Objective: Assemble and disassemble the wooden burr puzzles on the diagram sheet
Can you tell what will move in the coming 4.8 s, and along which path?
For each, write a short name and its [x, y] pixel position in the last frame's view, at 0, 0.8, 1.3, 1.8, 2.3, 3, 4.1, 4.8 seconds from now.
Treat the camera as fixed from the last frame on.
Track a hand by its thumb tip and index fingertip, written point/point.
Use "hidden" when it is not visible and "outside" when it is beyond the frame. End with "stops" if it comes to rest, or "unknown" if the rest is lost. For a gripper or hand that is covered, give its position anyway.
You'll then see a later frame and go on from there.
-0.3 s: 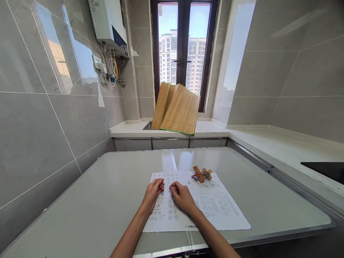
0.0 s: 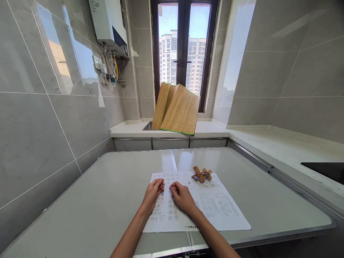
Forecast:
light wooden burr puzzle: [207, 173] [207, 173] [207, 174] [211, 171] [198, 170] [178, 189] [177, 195] [178, 196]
left hand: [163, 179]/[164, 181] [163, 180]/[164, 183] [163, 180]/[164, 183] [163, 179]/[164, 183] [175, 191]/[175, 193] [183, 197]/[182, 189] [185, 206]/[183, 188] [184, 208]/[183, 192]
right hand: [171, 188]/[170, 192] [205, 172]/[205, 170] [207, 175]/[208, 172] [215, 172]/[216, 171] [202, 173]/[202, 170] [184, 191]/[183, 191] [183, 200]/[184, 194] [185, 192]/[182, 193]

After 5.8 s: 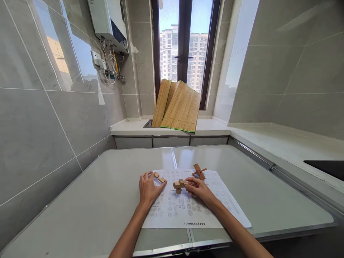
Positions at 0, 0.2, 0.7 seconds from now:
notched light wooden puzzle piece: [159, 178] [156, 176] [152, 176]
left hand: [165, 181]/[158, 175] [161, 180]/[154, 176] [170, 180]/[173, 180]

